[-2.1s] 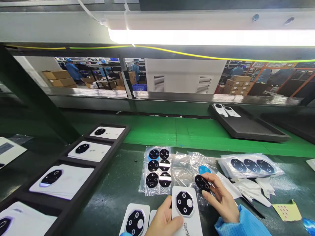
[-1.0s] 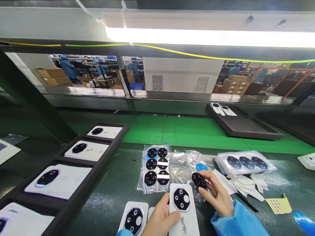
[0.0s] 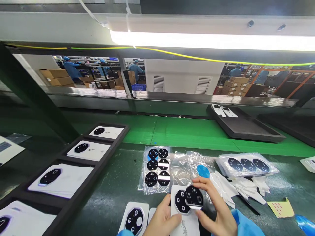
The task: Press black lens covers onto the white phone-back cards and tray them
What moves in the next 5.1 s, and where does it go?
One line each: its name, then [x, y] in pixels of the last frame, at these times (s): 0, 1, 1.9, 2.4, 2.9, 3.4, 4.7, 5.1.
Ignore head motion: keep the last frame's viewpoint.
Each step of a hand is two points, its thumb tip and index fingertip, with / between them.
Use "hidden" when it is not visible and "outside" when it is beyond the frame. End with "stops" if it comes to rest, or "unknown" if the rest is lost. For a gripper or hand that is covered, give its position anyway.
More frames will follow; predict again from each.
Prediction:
white phone-back card: [186, 216] [186, 216] [186, 218] [185, 220] [185, 222] [185, 224] [185, 227] [184, 227]
black round lens cover: [194, 197] [185, 204] [186, 205] [185, 206] [185, 209] stops
left hand: [186, 212]/[184, 201] [187, 216]/[186, 203] [186, 217]/[186, 204] [182, 213]/[183, 198] [184, 218]/[183, 195] [183, 226]/[178, 195] [186, 210]/[189, 200] [183, 207]/[185, 202]
right hand: [196, 204]/[192, 186] [190, 213]/[183, 194] [190, 215]/[183, 195] [190, 218]/[182, 198] [191, 222]/[182, 200] [188, 222]/[182, 202] [184, 219]/[180, 197] [192, 199]/[184, 196]

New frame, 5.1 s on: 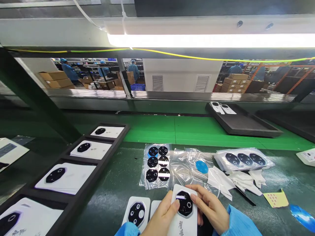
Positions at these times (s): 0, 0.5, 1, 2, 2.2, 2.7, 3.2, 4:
left hand: [181, 198]/[184, 195] [184, 201]/[184, 202] [187, 208]/[184, 197] [183, 200]/[184, 200] [182, 197]/[184, 199] [184, 204]/[181, 191] [186, 209]/[178, 185] [179, 199]/[180, 184]
right hand: [190, 191]/[183, 189] [190, 189]/[183, 187] [188, 199]/[182, 187] [190, 189]/[181, 188] [190, 189]/[184, 190] [185, 206]/[179, 193] [186, 205]/[176, 194] [189, 192]/[177, 193]

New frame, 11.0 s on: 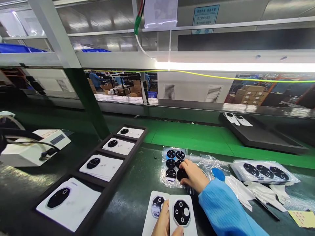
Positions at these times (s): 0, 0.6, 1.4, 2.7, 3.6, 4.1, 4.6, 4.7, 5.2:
white phone-back card: [183, 223] [184, 227] [201, 203] stops
black round lens cover: [182, 176] [184, 178] [220, 185] [216, 186] [215, 186] [215, 188] [215, 186] stops
left hand: [182, 225]/[175, 198] [184, 230]/[178, 202] [203, 202]/[198, 189] [205, 199]/[197, 186] [207, 203]/[200, 187] [206, 205]/[200, 187] [206, 203]/[200, 187] stops
right hand: [182, 182]/[178, 171] [186, 185]/[179, 173] [221, 188]/[216, 179] [216, 187]/[213, 179] [215, 186]/[212, 178] [215, 190]/[210, 180] [215, 187]/[211, 180] [215, 188]/[211, 180] [216, 187]/[211, 176]

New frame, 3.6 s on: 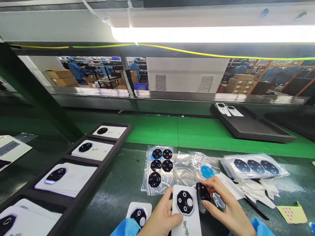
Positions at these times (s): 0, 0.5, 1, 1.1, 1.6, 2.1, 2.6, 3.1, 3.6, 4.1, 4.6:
white phone-back card: [187, 215] [187, 215] [187, 215] [187, 215] [187, 216] [188, 220] [188, 221] [188, 222] [187, 225] [185, 229] [184, 229]
black round lens cover: [203, 193] [203, 193] [203, 193] [202, 193] [201, 192] [189, 207] [188, 208] [188, 208] [188, 211] [186, 214] [186, 214]
left hand: [192, 219]/[186, 193] [191, 221]/[186, 193] [191, 218]/[186, 194] [191, 217]/[186, 193] [191, 217]/[186, 195] [191, 227]/[186, 196] [192, 226]/[187, 196] [191, 228]/[188, 196] [188, 230]/[189, 197] [179, 208]/[178, 193] [182, 203]/[184, 202]
right hand: [203, 193]/[200, 184] [203, 196]/[198, 184] [202, 194]/[199, 185] [203, 195]/[199, 185] [204, 194]/[199, 182] [196, 215]/[184, 197] [194, 212]/[181, 197] [196, 216]/[184, 195] [197, 220]/[182, 201] [191, 221]/[180, 203] [182, 223]/[179, 198]

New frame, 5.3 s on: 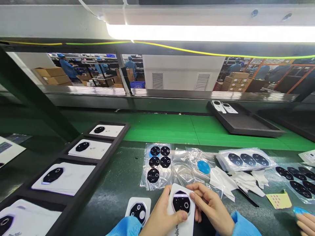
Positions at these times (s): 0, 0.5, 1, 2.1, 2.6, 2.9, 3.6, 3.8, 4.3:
white phone-back card: [181, 217] [181, 219] [181, 219] [179, 226] [182, 206] stops
black round lens cover: [181, 203] [181, 205] [182, 205] [179, 215] [182, 194] [181, 196] stops
left hand: [189, 212]/[181, 193] [188, 210]/[183, 197] [184, 205]/[183, 194] [180, 190]/[171, 201] [179, 191]/[177, 192] [182, 196]/[176, 194] [176, 186]/[176, 194] [174, 187]/[173, 198] [174, 187]/[175, 196]
right hand: [190, 190]/[185, 191] [189, 192]/[184, 191] [190, 189]/[185, 191] [182, 198]/[191, 210] [179, 202]/[175, 187] [180, 203]/[175, 191] [186, 192]/[180, 206] [184, 192]/[183, 207] [186, 190]/[180, 207]

